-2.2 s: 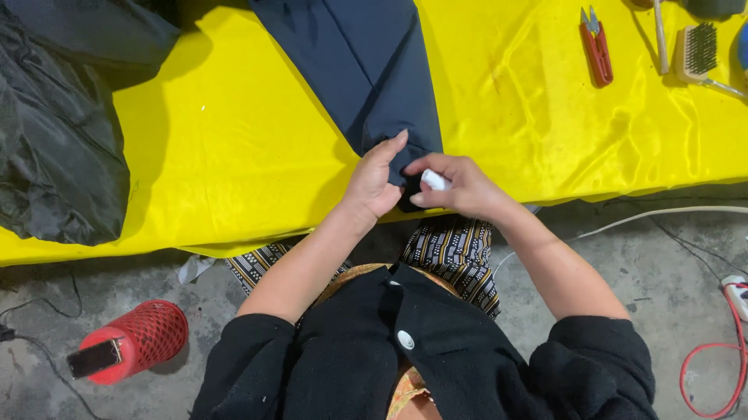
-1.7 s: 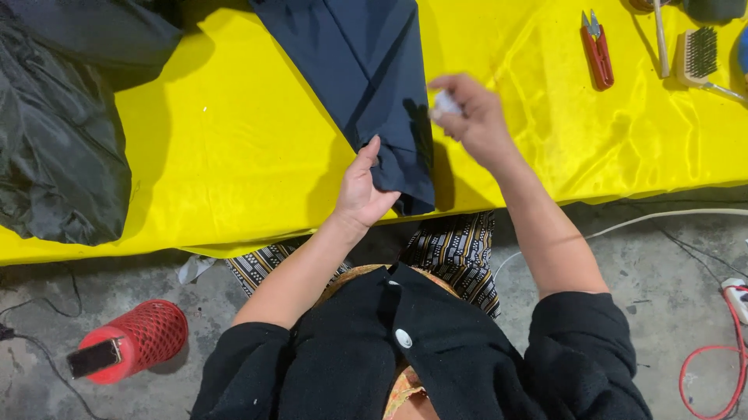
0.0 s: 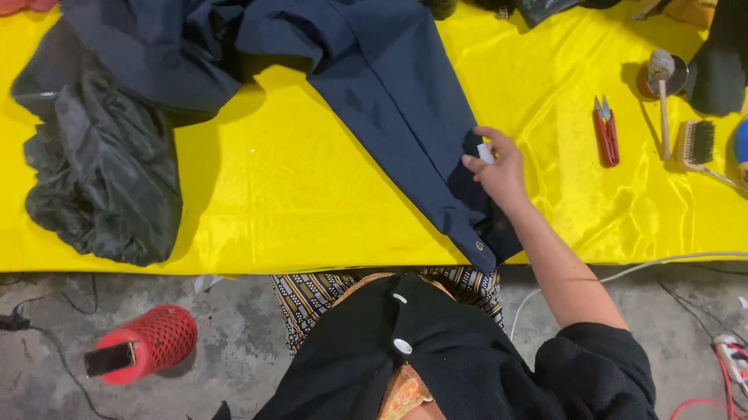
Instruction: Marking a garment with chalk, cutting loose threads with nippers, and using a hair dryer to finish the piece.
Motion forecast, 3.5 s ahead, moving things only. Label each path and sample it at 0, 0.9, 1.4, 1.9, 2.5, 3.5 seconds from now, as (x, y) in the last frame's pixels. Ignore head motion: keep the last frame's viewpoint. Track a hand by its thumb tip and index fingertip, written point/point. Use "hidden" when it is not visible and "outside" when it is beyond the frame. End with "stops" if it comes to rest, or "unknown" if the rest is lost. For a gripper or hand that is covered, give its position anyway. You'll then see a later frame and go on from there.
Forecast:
navy jacket with dark lining: (368, 76) (357, 62) (205, 57) (324, 71) (325, 68) (315, 66)
small bottle with white cap: (485, 153) (524, 216) (518, 215) (543, 148) (476, 177) (474, 177)
right hand: (461, 158)/(473, 133) (513, 224)/(515, 196) (510, 217)/(500, 205) (525, 155)/(531, 144) (458, 183)/(458, 153) (458, 183)/(456, 153)

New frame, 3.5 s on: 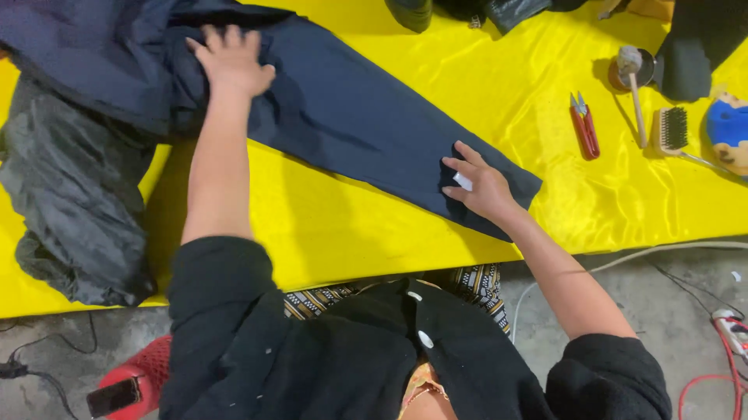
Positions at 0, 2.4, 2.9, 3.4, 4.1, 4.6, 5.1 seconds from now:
navy jacket with dark lining: (298, 87) (296, 102) stops
small bottle with white cap: (463, 182) (605, 112) stops
black and gold hair dryer: hidden outside hidden hidden (553, 44) (517, 38) (519, 43)
left hand: (285, 70)/(260, 30) (454, 197)/(447, 151) (454, 198)/(447, 151) (490, 198)/(474, 150) (297, 95)/(250, 49) (330, 125)/(301, 76) (257, 58)/(221, 24)
right hand: (448, 189)/(443, 160) outside unknown

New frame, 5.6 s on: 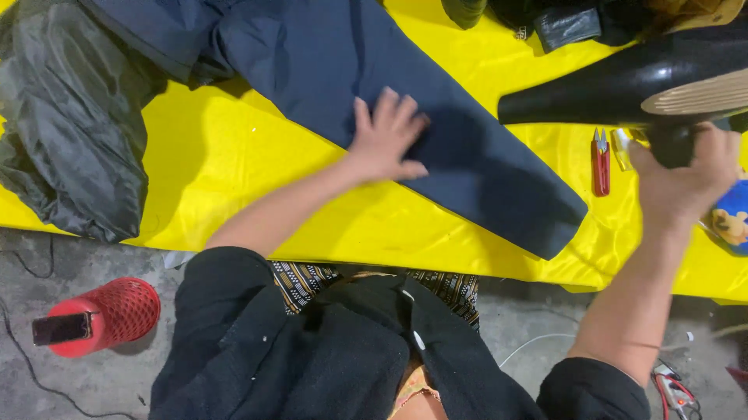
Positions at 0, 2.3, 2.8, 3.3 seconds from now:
left hand: (423, 168)/(428, 119) (425, 197)/(426, 155) (419, 201)/(416, 157) (221, 4)/outside

